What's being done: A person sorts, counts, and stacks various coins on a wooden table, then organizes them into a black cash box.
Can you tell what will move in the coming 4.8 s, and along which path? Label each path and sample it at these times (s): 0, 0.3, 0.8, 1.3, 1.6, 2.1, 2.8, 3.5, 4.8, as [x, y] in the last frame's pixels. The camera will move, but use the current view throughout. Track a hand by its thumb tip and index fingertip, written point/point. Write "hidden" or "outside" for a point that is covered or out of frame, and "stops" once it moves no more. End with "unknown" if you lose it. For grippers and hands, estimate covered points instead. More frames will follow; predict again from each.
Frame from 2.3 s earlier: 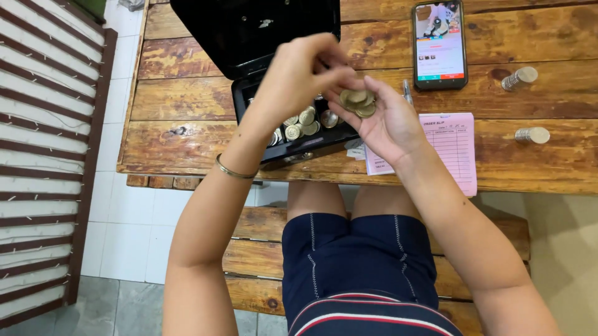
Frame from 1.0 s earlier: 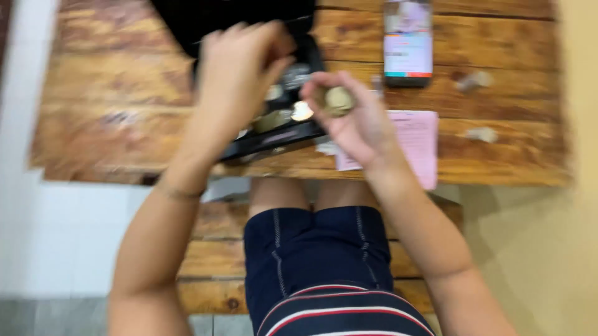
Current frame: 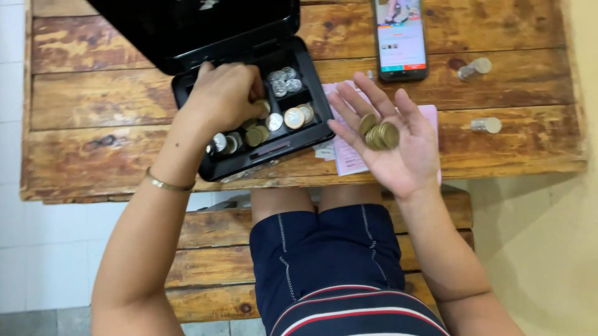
small stack of brass coins: [379, 133] [378, 142] [389, 157] [422, 158] [421, 154] [458, 156] [517, 136] hidden [501, 128]
left hand: [263, 112]/[256, 101] [270, 84]/[252, 77] [390, 150]/[385, 143] [415, 171]/[425, 141] [419, 163]/[402, 130] [463, 165]/[456, 126] [458, 177]/[452, 144] [320, 213]/[322, 203] [322, 209]/[326, 204]
right hand: [399, 91]/[357, 78] [396, 99]/[352, 88] [386, 136]/[371, 102] [444, 123]/[413, 114] [417, 168]/[414, 129] [458, 168]/[454, 149] [496, 150]/[519, 111] unknown

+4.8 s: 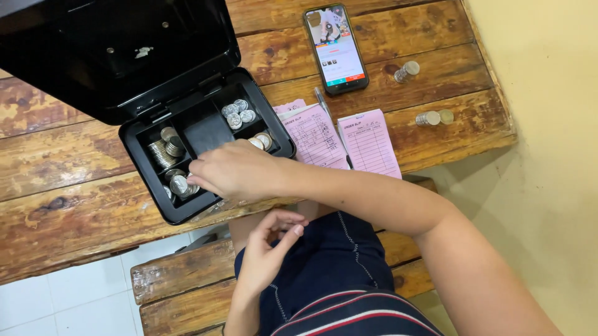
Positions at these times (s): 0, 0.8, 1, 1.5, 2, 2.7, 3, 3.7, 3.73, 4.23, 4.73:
taller stack of brass coins: hidden [287, 212] [293, 213] [292, 209] [291, 211] [293, 211] [306, 199] [330, 200] [333, 197] [324, 250] [312, 240]
left hand: [299, 226]/[302, 221] [273, 184]/[304, 164] [273, 188]/[307, 161] [270, 192]/[298, 163] [273, 196]/[297, 167] [273, 196]/[295, 167] [267, 195]/[292, 164] [283, 197]/[305, 168] [282, 197]/[305, 169] [241, 229]/[252, 232] [268, 233]/[272, 228]
right hand: [187, 182]/[209, 178] [304, 204]/[299, 196] [308, 222]/[306, 201] [302, 229]/[305, 216] [297, 222]/[302, 203] [295, 220]/[304, 208] [324, 201]/[336, 197] [311, 206]/[323, 198] [315, 205]/[327, 197] [309, 238]/[322, 242] [307, 246]/[299, 242]

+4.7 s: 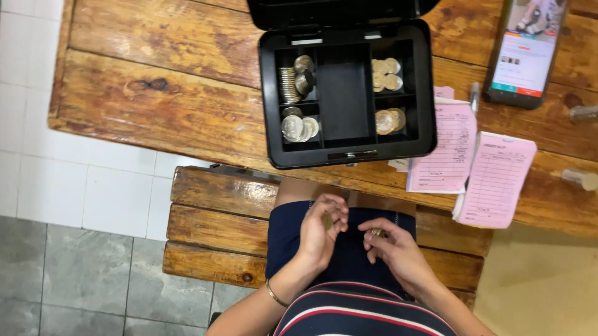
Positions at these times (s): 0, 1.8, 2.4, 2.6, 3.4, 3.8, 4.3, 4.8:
taller stack of brass coins: [376, 234] hidden outside outside outside outside outside hidden
left hand: [333, 205]/[340, 202] [302, 198]/[306, 187] [337, 201]/[343, 194] [359, 216]/[369, 204] outside outside outside outside
right hand: [366, 236]/[359, 227] outside outside outside outside outside outside outside

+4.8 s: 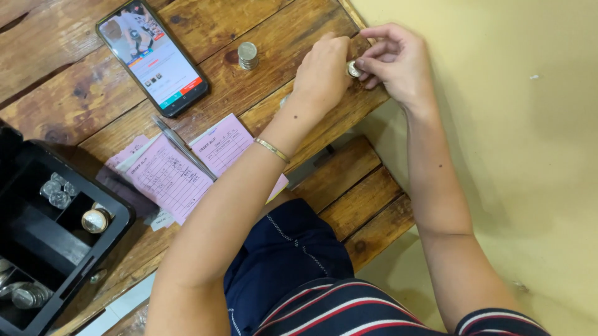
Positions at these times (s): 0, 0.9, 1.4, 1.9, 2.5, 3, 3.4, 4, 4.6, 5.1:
bunch of silver coins: [28, 295] [28, 295] hidden hidden hidden hidden [197, 273] [202, 279] stops
single silver coin: [355, 68] [184, 160] [60, 226] stops
left hand: [344, 79]/[345, 64] outside outside outside outside outside/[100, 321] [166, 255]/[185, 244] [164, 269]/[199, 234] [165, 261]/[213, 229] [162, 263]/[200, 233]
right hand: [355, 61]/[360, 38] [47, 255]/outside outside outside outside/[27, 312] outside [155, 318]/[140, 298] [195, 268]/[182, 254] [207, 262]/[206, 257] [207, 285]/[193, 270]

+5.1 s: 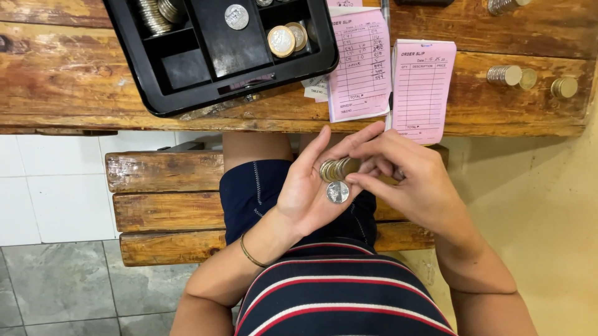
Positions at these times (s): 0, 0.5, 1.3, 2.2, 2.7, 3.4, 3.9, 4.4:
bunch of silver coins: [338, 170] [334, 170] [324, 179] [362, 176] [412, 155] [419, 172] [413, 165] [426, 176]
gold-centred silver-rimmed coins: hidden hidden [327, 170] [332, 167] [329, 157] [317, 161] [342, 199] hidden
left hand: [328, 128]/[382, 126] [316, 124]/[378, 124] [305, 123]/[371, 122] [304, 124]/[370, 119] [328, 137]/[365, 132] [318, 148]/[334, 147] [382, 199]/[368, 199] [373, 174]/[377, 187]
right hand: [349, 178]/[353, 155] [350, 175]/[351, 157] [371, 157]/[386, 151] [334, 180]/[332, 155] [419, 147]/[410, 137] [411, 172]/[380, 136] [436, 143]/[371, 131] [447, 143]/[373, 125]

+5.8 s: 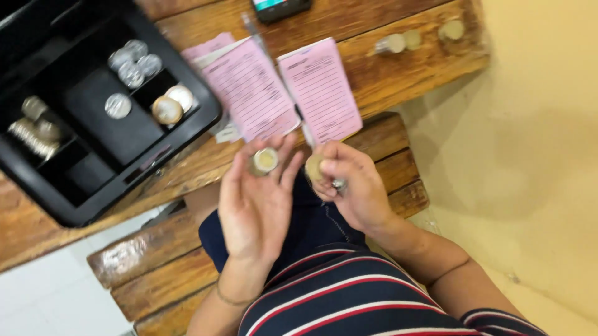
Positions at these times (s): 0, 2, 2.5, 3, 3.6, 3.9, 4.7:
bunch of silver coins: [325, 175] hidden [452, 60] stops
large bronze-rimmed coins: [172, 105] [172, 105] [172, 105] [169, 99] [163, 89] [255, 118] [292, 172]
gold-centred silver-rimmed coins: [265, 161] hidden [215, 228] [211, 247] [198, 252] [219, 238] [263, 206]
left hand: [241, 158]/[264, 147] [286, 180]/[291, 186] [179, 223]/[225, 198] [147, 247]/[224, 204] [141, 251]/[209, 209] [172, 228]/[236, 200] [224, 190]/[271, 166]

